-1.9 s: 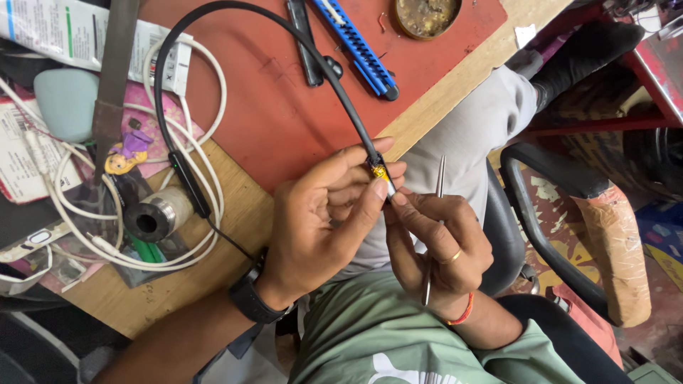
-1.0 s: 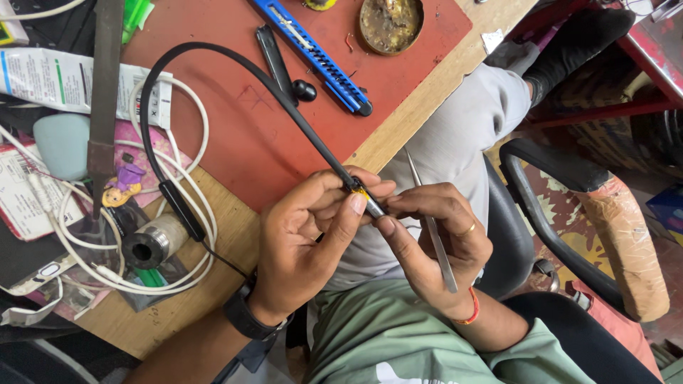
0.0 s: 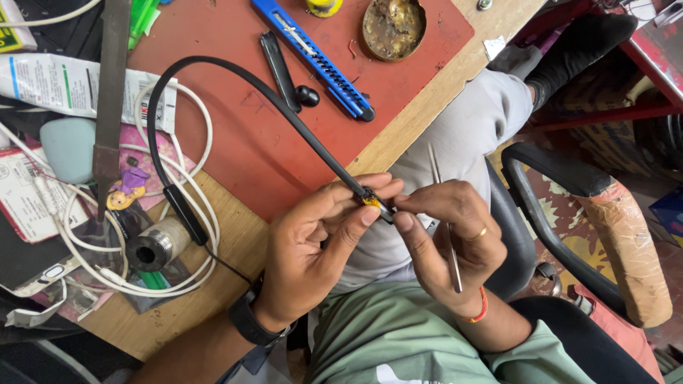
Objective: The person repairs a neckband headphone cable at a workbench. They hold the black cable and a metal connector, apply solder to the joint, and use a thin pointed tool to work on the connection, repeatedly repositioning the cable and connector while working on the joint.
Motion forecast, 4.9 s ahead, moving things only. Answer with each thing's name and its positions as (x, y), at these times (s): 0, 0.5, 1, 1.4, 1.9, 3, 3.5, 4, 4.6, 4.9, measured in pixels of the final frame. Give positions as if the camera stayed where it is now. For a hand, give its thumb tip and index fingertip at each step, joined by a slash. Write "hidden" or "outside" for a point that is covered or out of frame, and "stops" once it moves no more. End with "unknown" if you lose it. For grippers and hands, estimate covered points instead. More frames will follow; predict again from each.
black neckband headphones: (267, 91) (253, 97) (253, 115) (256, 103) (245, 114) (248, 114) (265, 105) (256, 110) (255, 120) (253, 124)
metal tweezers: (445, 220) (427, 231) (422, 235) (424, 240) (429, 252) (423, 237) (423, 237) (423, 238) (438, 242) (443, 242)
left hand: (369, 212)/(382, 177) (347, 198)/(360, 166) (349, 211)/(362, 174) (351, 216)/(362, 172) (350, 220)/(370, 173) (349, 214)/(366, 173) (351, 211)/(373, 186) (363, 234)/(365, 184) (356, 224)/(366, 176) (355, 227)/(365, 178)
right hand: (399, 213)/(411, 202) (401, 235)/(416, 216) (392, 230)/(403, 220) (394, 233)/(406, 220) (395, 246)/(408, 242) (398, 232)/(405, 229) (394, 227)/(405, 228) (393, 230)/(405, 227) (400, 238)/(408, 226) (409, 244)/(409, 231)

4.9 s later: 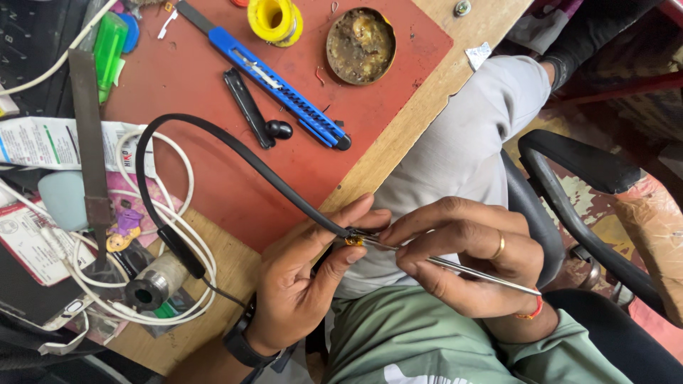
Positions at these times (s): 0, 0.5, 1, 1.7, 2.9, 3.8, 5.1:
black neckband headphones: (240, 149) (254, 140) (254, 131) (227, 147) (250, 124) (271, 111) (260, 101)
metal tweezers: (450, 266) (448, 266) (447, 259) (441, 255) (458, 253) (452, 256) (428, 251)
left hand: (356, 248)/(363, 196) (360, 246)/(370, 202) (361, 242)/(368, 196) (356, 243)/(355, 192) (381, 248)/(368, 187) (359, 230)/(365, 175) (356, 228)/(361, 181)
right hand: (413, 267)/(412, 255) (410, 259)/(417, 256) (408, 251)/(412, 244) (386, 253)/(403, 234) (415, 237)/(437, 239) (403, 234)/(431, 231) (369, 226)/(391, 214)

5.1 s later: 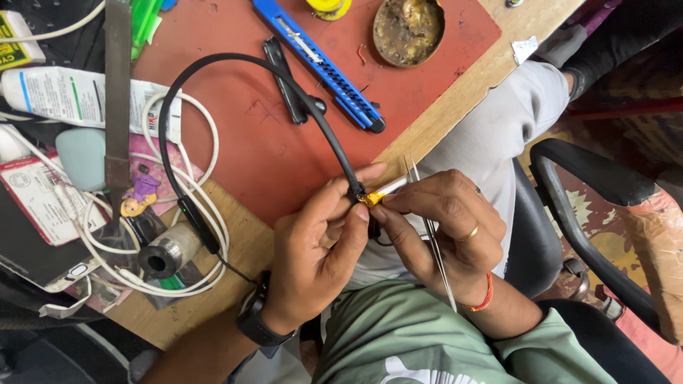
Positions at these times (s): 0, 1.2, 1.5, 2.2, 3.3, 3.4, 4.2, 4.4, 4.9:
black neckband headphones: (288, 81) (283, 81) (281, 81) (243, 106) (212, 162) (212, 164) (213, 147) (210, 137) (220, 131)
metal tweezers: (431, 235) (439, 230) (439, 222) (443, 258) (446, 261) (445, 262) (444, 256) (476, 267) (456, 232)
left hand: (365, 209)/(373, 166) (358, 202)/(381, 178) (360, 201)/(384, 175) (351, 202)/(376, 190) (345, 218)/(362, 220) (343, 217)/(362, 217) (349, 214)/(362, 213) (347, 214)/(361, 206) (352, 213)/(368, 197)
right hand: (377, 209)/(401, 198) (389, 223)/(411, 208) (393, 214)/(399, 204) (450, 271)/(453, 226) (407, 249)/(418, 240) (407, 251)/(418, 242) (414, 247)/(414, 236) (425, 242)/(438, 243) (393, 208)/(414, 209)

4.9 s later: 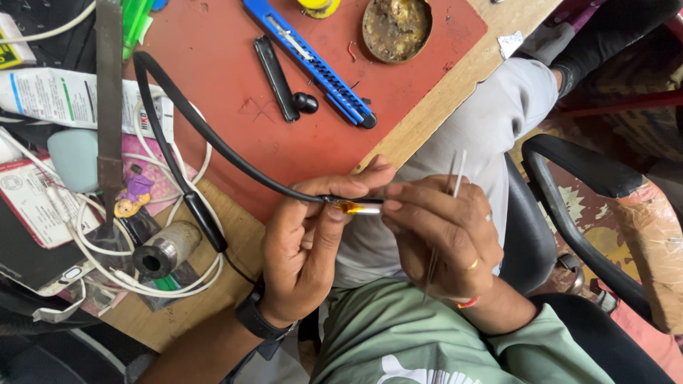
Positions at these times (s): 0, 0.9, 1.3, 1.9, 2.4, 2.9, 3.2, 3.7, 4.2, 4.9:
black neckband headphones: (201, 126) (196, 120) (192, 122) (201, 117) (196, 118) (211, 109) (186, 127) (231, 160) (239, 143) (226, 92)
metal tweezers: (444, 224) (423, 234) (422, 233) (425, 227) (424, 220) (473, 230) (560, 202) (525, 249) (503, 227) (551, 229)
left hand: (338, 207)/(355, 192) (335, 202)/(352, 161) (343, 211)/(354, 166) (347, 209)/(353, 161) (348, 208)/(354, 174) (345, 206)/(349, 156) (323, 204)/(316, 158) (300, 182)/(274, 139) (313, 171)/(288, 128) (340, 166)/(332, 136)
right hand: (381, 203)/(401, 202) (361, 206)/(375, 205) (354, 203)/(372, 206) (360, 206)/(376, 204) (359, 205)/(377, 201) (443, 219)/(475, 202) (540, 191)/(549, 171) (480, 229)/(481, 207) (468, 220)/(464, 209) (588, 247)/(538, 172)

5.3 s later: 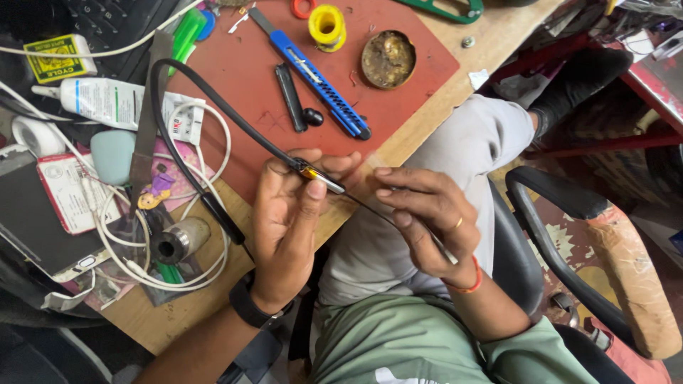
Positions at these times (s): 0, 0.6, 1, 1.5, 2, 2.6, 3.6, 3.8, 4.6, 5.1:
black neckband headphones: (222, 105) (230, 104) (223, 109) (232, 107) (247, 90) (285, 84) (229, 76) (235, 68) (219, 69) (233, 57)
metal tweezers: (427, 229) (383, 201) (383, 201) (409, 197) (384, 183) (404, 191) (290, 2) (294, 13) stops
black plastic casing cover: (290, 98) (290, 98) (290, 98) (290, 98) (290, 98) (290, 98) (290, 98) (305, 74) (311, 157) (319, 165)
left hand: (318, 183)/(318, 156) (323, 186)/(335, 158) (328, 191)/(347, 168) (331, 196)/(345, 181) (340, 197)/(345, 169) (358, 199)/(363, 184) (338, 175)/(337, 142) (338, 170)/(337, 137) (323, 166)/(334, 130) (323, 167)/(334, 129)
right hand: (393, 205)/(391, 193) (359, 209)/(347, 185) (349, 209)/(349, 187) (384, 196)/(402, 186) (340, 180)/(343, 154) (360, 177)/(358, 160) (343, 70)/(353, 46) (328, 91)/(343, 77) (358, 166)/(366, 159) (355, 180)/(357, 174)

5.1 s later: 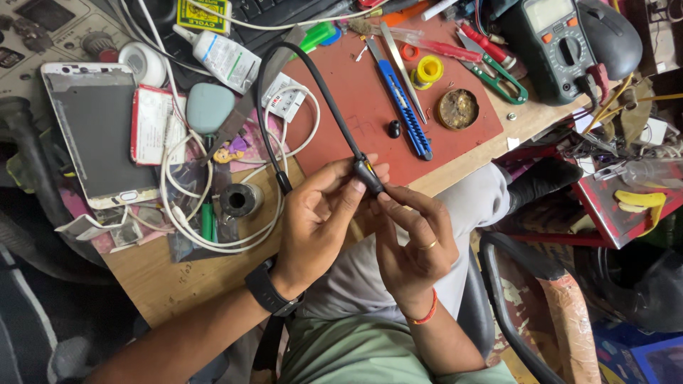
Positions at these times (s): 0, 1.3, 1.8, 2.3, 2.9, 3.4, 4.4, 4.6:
black neckband headphones: (318, 80) (302, 100) (289, 112) (292, 116) (292, 125) (297, 121) (289, 132) (286, 130)
black plastic casing cover: (369, 178) (376, 194) (372, 204) (375, 209) (376, 216) stops
left hand: (360, 184)/(372, 158) (361, 199)/(367, 181) (354, 203)/(359, 196) (354, 210)/(366, 194) (356, 221)/(366, 210) (353, 219)/(361, 210) (359, 212)/(367, 193) (360, 212)/(365, 197)
right hand: (375, 203)/(386, 196) (372, 215)/(389, 206) (370, 221)/(388, 216) (370, 226)/(396, 223) (377, 229)/(399, 222) (366, 230)/(392, 224) (394, 231)/(370, 234) (394, 230)/(373, 234)

